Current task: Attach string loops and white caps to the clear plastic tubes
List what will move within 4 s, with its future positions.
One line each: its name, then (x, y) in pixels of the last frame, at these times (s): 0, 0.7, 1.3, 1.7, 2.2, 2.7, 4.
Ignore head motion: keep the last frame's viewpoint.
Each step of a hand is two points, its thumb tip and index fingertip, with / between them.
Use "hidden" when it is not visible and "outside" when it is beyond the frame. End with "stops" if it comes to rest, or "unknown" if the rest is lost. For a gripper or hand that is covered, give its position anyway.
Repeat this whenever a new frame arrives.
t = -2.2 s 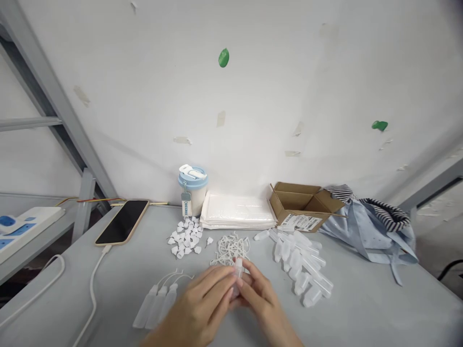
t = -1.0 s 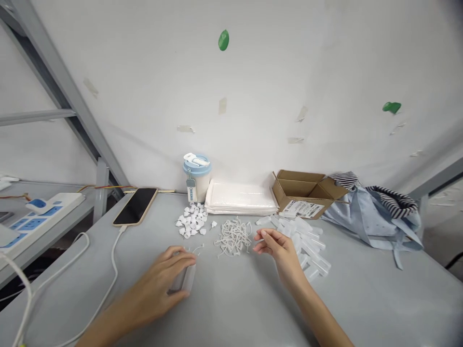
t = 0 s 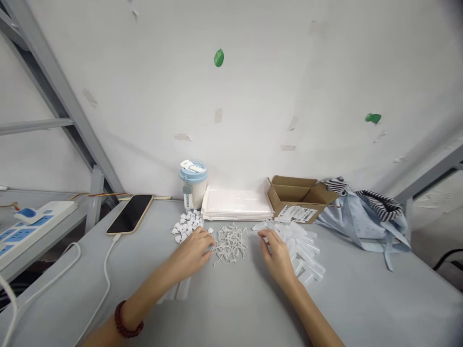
clear plastic tube: (259, 227) hidden hidden hidden (259, 237) (231, 266) (235, 264)
white string loop: hidden hidden hidden hidden (215, 241) (222, 253) (225, 251)
left hand: (210, 250)/(216, 250) (207, 255)/(213, 261) (203, 253)/(209, 260) (209, 245)/(212, 258) (211, 238)/(211, 246) (222, 247)/(223, 255) (226, 257)/(233, 249)
right hand: (261, 237)/(256, 236) (256, 241)/(250, 232) (270, 242)/(253, 231) (276, 246)/(257, 232) (260, 236)/(253, 229) (232, 259)/(227, 250) (237, 253)/(229, 252)

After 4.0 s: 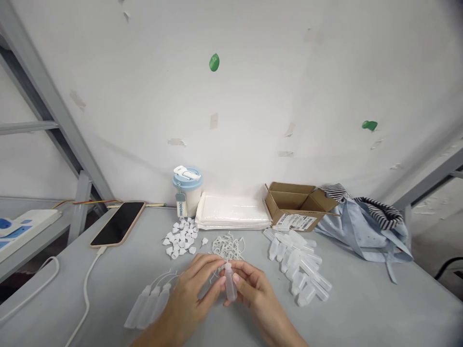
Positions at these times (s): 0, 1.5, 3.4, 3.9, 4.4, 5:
clear plastic tube: (230, 283) (232, 285) (182, 308) stops
white string loop: (219, 268) (230, 267) (189, 280) hidden hidden hidden
left hand: (221, 275)/(228, 265) (229, 297)/(238, 274) (205, 258)/(211, 256) (208, 270)/(216, 275) (199, 269)/(212, 274) (197, 272)/(214, 270)

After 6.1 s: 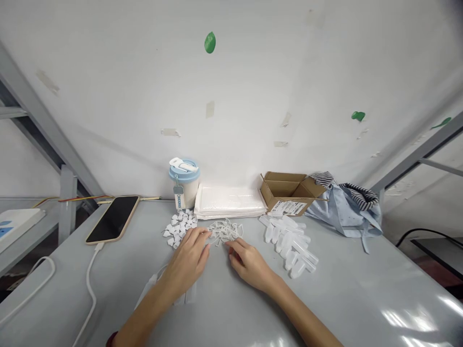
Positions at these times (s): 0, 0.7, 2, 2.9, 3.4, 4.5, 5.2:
clear plastic tube: hidden hidden (242, 237) (226, 263) (229, 268) (224, 255) (227, 258)
clear plastic tube: hidden hidden (323, 296) (323, 296) (354, 338) hidden hidden
white string loop: hidden hidden (214, 231) (223, 247) (225, 248) (219, 241) (217, 245)
left hand: (207, 243)/(215, 235) (205, 239)/(213, 232) (215, 242)/(213, 232) (226, 254)/(225, 250) (227, 255)/(224, 253) (223, 252)/(224, 248) (221, 252)/(225, 252)
right hand: (234, 256)/(222, 246) (255, 233)/(244, 229) (247, 237)/(242, 229) (229, 264)/(224, 254) outside/(352, 323) (220, 263)/(215, 243) (223, 265)/(218, 246)

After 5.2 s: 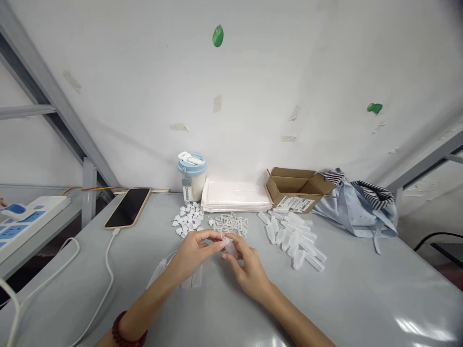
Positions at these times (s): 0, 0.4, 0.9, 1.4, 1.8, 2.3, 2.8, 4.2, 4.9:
clear plastic tube: (231, 248) (229, 244) (226, 249) (211, 269) (204, 273) stops
clear plastic tube: hidden hidden hidden hidden hidden hidden hidden (295, 259) (273, 232)
white string loop: (221, 234) (221, 232) (223, 238) (217, 251) (213, 252) (214, 251) hidden hidden hidden
left hand: (225, 241)/(229, 242) (217, 238)/(223, 231) (225, 261)/(229, 249) (207, 277)/(215, 261) (198, 282)/(212, 265) (200, 286)/(213, 265) (221, 243)/(224, 250) (215, 226)/(218, 228) (213, 222)/(213, 223)
right hand: (226, 254)/(223, 236) (223, 250)/(226, 240) (223, 247)/(224, 245) (240, 233)/(235, 244) (241, 235)/(238, 244) (247, 230)/(244, 239) (266, 218)/(264, 225) (292, 256)/(302, 261) (270, 229)/(275, 238)

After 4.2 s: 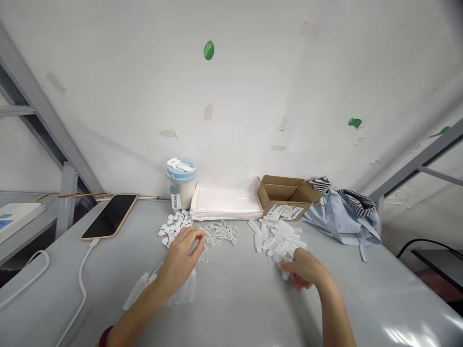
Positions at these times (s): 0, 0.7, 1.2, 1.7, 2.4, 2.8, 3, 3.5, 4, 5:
clear plastic tube: (285, 270) (263, 242) (219, 267) (221, 265) (229, 252) (230, 238) (244, 237) (227, 249) (227, 249) (229, 252)
white string loop: (203, 238) (202, 235) (211, 243) (214, 248) (202, 234) (203, 238) (208, 236) (215, 242) (215, 242) (221, 244)
left hand: (202, 236)/(206, 238) (201, 232)/(201, 233) (209, 240)/(209, 241) (211, 243)/(212, 245) (197, 229)/(191, 231) (199, 230)/(195, 234) (204, 234)/(200, 238) (212, 241)/(206, 245) (210, 239)/(205, 246) (219, 254)/(225, 251)
right hand: (282, 267)/(292, 271) (259, 239)/(264, 249) (218, 271)/(219, 270) (220, 271)/(220, 269) (228, 253)/(229, 259) (227, 240)/(227, 238) (237, 236)/(236, 238) (228, 250)/(229, 243) (229, 252)/(225, 237) (230, 251)/(227, 242)

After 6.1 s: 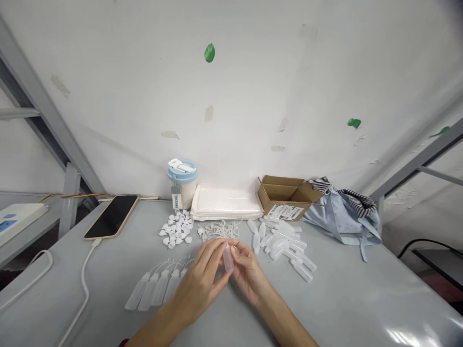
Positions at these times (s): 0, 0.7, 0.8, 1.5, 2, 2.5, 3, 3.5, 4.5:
clear plastic tube: (228, 258) (220, 265) (219, 264) (200, 290) stops
clear plastic tube: hidden hidden hidden hidden (257, 243) (257, 243) (255, 235) (234, 252) (224, 260)
white string loop: (226, 243) (216, 250) (215, 251) (207, 257) (206, 258) (206, 259) (206, 259) hidden hidden
white string loop: hidden hidden hidden hidden hidden hidden (200, 236) (223, 256) (217, 257)
left hand: (224, 263)/(233, 243) (220, 270)/(231, 250) (215, 271)/(226, 250) (192, 297)/(207, 277) (200, 283)/(209, 271) (201, 231)/(207, 233) (196, 235)/(198, 236) (216, 259)/(219, 265) (216, 258)/(217, 259)
right hand: (231, 247)/(228, 243) (225, 254)/(218, 250) (226, 252)/(223, 247) (253, 234)/(250, 232) (258, 235)/(257, 231) (257, 243)/(258, 240) (258, 239)/(255, 234) (236, 251)/(229, 244) (225, 265)/(217, 251)

